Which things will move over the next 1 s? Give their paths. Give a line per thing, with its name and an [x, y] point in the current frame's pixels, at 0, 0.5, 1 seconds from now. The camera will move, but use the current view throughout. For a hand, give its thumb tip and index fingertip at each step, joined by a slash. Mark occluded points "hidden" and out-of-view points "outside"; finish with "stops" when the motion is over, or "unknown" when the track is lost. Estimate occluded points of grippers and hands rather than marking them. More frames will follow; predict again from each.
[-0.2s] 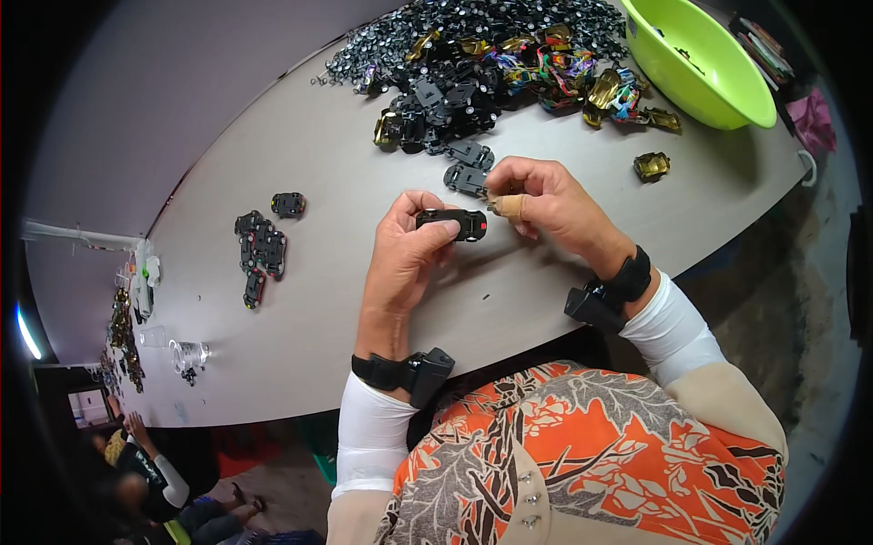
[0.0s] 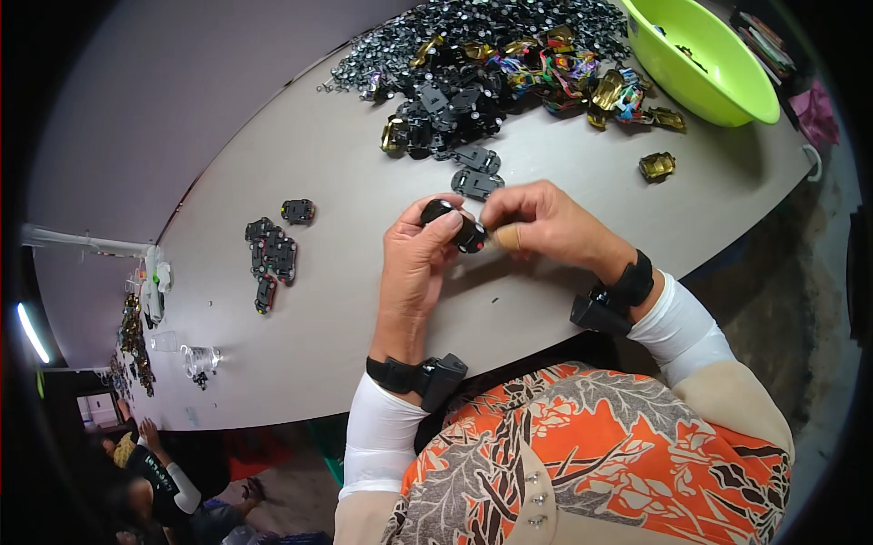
black toy car: [454, 226] [473, 233] [474, 244]
left hand: [454, 216]/[452, 203] [486, 238]/[487, 222] [494, 252]/[491, 244]
right hand: [497, 239]/[487, 232] [512, 221]/[508, 214] [506, 238]/[498, 232]

